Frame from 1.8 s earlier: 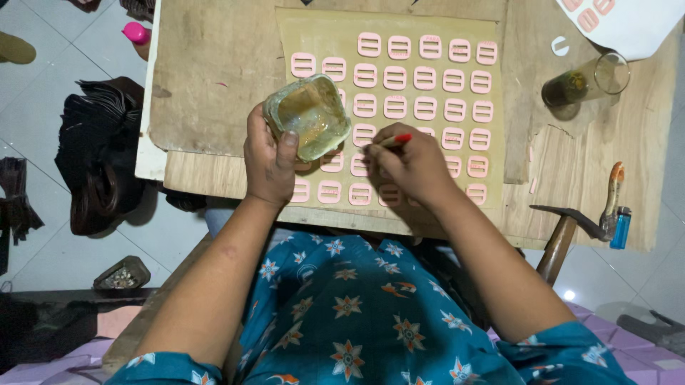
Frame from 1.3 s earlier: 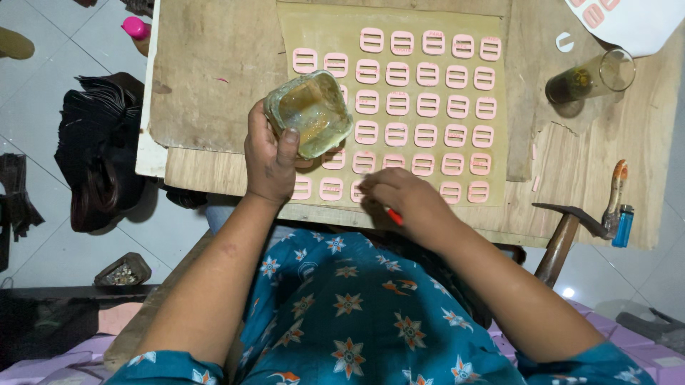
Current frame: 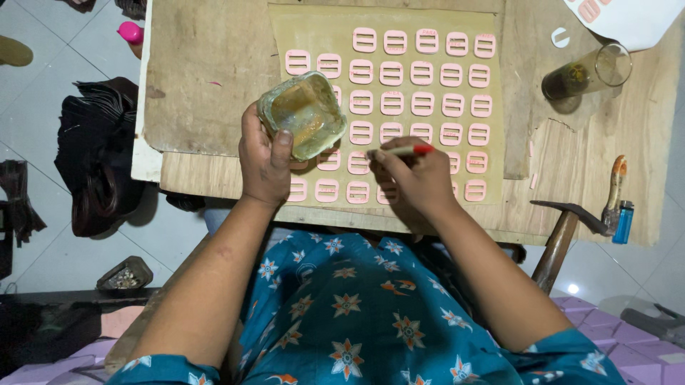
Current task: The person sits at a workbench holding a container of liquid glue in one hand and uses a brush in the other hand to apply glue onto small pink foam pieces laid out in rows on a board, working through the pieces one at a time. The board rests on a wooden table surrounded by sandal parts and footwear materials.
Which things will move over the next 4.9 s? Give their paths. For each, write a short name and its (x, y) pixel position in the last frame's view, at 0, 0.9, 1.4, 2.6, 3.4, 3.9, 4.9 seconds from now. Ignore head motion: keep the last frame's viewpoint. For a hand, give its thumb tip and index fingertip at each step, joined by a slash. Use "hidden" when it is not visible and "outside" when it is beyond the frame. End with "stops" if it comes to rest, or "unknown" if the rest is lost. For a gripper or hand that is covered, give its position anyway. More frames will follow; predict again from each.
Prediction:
square glue container: (303, 114) (302, 113) (302, 112) (286, 98) (293, 107) (307, 136) (301, 111)
red-tipped glue brush: (399, 152) (366, 124) (396, 156) (524, 186) (486, 146) (342, 143) (373, 184)
left hand: (287, 130)/(273, 98) (286, 128)/(273, 98) (284, 127)/(272, 96) (258, 108)/(268, 98) (264, 118)/(268, 90) (301, 161)/(285, 119) (273, 127)/(275, 102)
right hand: (385, 157)/(384, 152) (349, 135)/(365, 138) (376, 157)/(386, 163) (525, 170)/(506, 174) (474, 145)/(469, 135) (329, 149)/(334, 133) (365, 193)/(363, 185)

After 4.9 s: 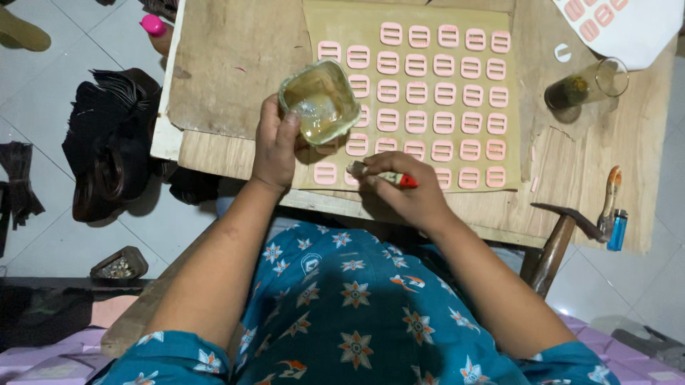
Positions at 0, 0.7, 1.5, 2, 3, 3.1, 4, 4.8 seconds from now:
red-tipped glue brush: (383, 175) (367, 195) (386, 160) (369, 200) (381, 165) (383, 159) (383, 166) (384, 136)
right hand: (375, 184)/(373, 176) (366, 205)/(361, 191) (370, 168)/(376, 164) (363, 207)/(348, 190) (368, 169)/(369, 167) (366, 163)/(364, 164) (383, 163)/(377, 160) (371, 141)/(374, 137)

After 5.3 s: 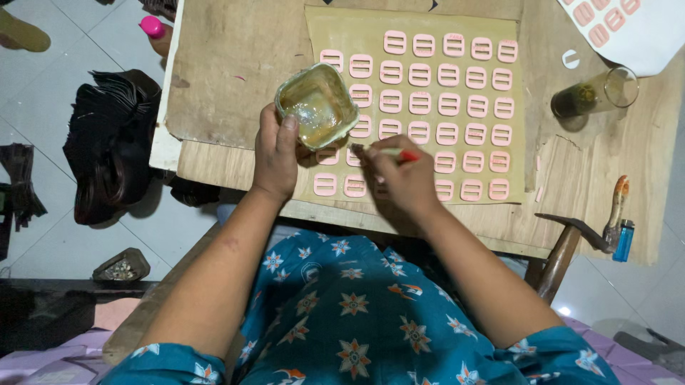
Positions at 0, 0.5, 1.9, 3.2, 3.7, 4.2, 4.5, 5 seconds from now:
red-tipped glue brush: (386, 153) (381, 171) (385, 126) (365, 172) (369, 173) (381, 152) (386, 149) (360, 117)
right hand: (377, 151)/(379, 147) (373, 173)/(372, 165) (374, 132)/(373, 131) (353, 178)/(354, 165) (362, 178)/(358, 168) (366, 158)/(367, 155) (370, 153)/(370, 149) (350, 123)/(352, 107)

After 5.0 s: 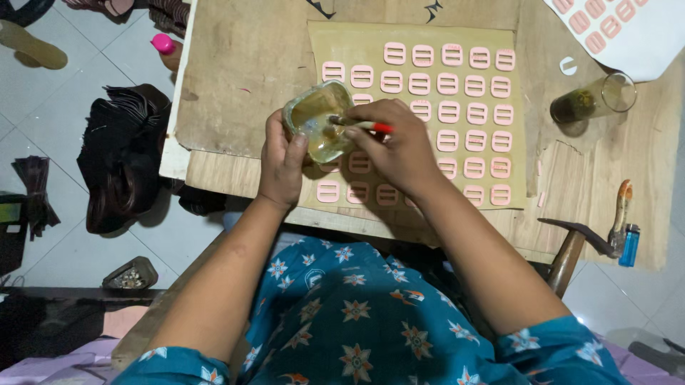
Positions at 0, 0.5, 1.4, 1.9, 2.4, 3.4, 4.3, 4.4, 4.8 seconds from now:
square glue container: (319, 121) (307, 107) stops
red-tipped glue brush: (361, 125) (410, 94) (341, 195) (336, 168) (369, 181) (351, 215) (364, 188) (358, 191) (344, 174)
left hand: (302, 134)/(297, 109) (280, 124)/(279, 105) (285, 124)/(284, 107) stops
right hand: (351, 131)/(353, 115) (405, 97)/(395, 98) (334, 206)/(328, 192) (325, 177)/(326, 171) (357, 188)/(361, 184) (343, 222)/(341, 210) (351, 194)/(356, 188) (346, 196)/(351, 188) (332, 183)/(334, 179)

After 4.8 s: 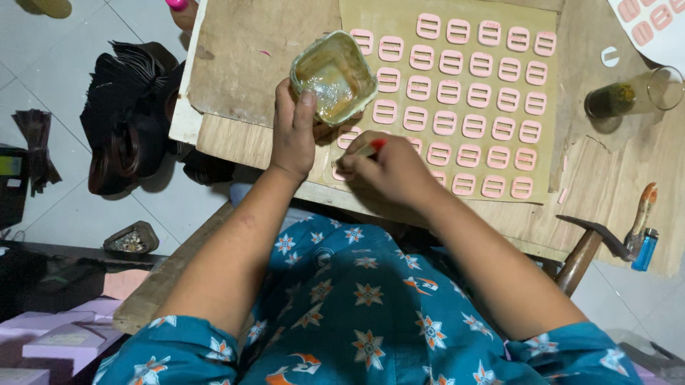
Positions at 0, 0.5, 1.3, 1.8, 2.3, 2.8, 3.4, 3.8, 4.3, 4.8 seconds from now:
square glue container: (334, 78) (334, 78) (332, 78) (330, 75) (329, 75) (314, 56) (307, 58) stops
red-tipped glue brush: (363, 153) (377, 182) (390, 162) (384, 148) (382, 154) (390, 160) (381, 176) (378, 157) (381, 176) (393, 144)
left hand: (307, 93)/(305, 75) (309, 93)/(305, 75) (302, 92)/(305, 75) (296, 85)/(314, 74) (295, 85)/(309, 73) (295, 69)/(268, 41) (275, 105)/(270, 109) (323, 187)/(319, 182) (324, 183)/(314, 177) (323, 184)/(315, 175)
right hand: (349, 161)/(351, 157) (370, 189)/(362, 180) (377, 169)/(378, 163) (370, 153)/(368, 143) (370, 162)/(371, 156) (374, 164)/(381, 167) (369, 178)/(371, 171) (366, 159)/(362, 156) (369, 181)/(371, 175) (387, 144)/(383, 142)

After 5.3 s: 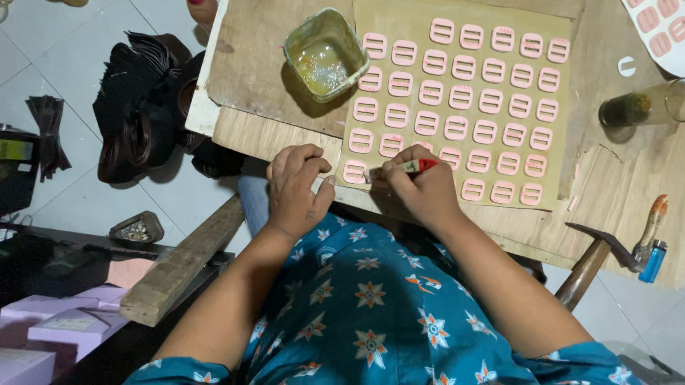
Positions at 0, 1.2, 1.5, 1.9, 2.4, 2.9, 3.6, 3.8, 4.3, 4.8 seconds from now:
red-tipped glue brush: (400, 169) (377, 175) (385, 165) (394, 182) (390, 179) (405, 149) (401, 137) (400, 152) (386, 128) (381, 132)
right hand: (387, 166)/(394, 167) (370, 184)/(372, 174) (374, 168)/(377, 161) (382, 183)/(387, 174) (380, 185)/(385, 179) (393, 150)/(393, 147) (390, 135)/(398, 134) (385, 153)/(394, 152) (378, 133)/(380, 125) (374, 140)/(377, 130)

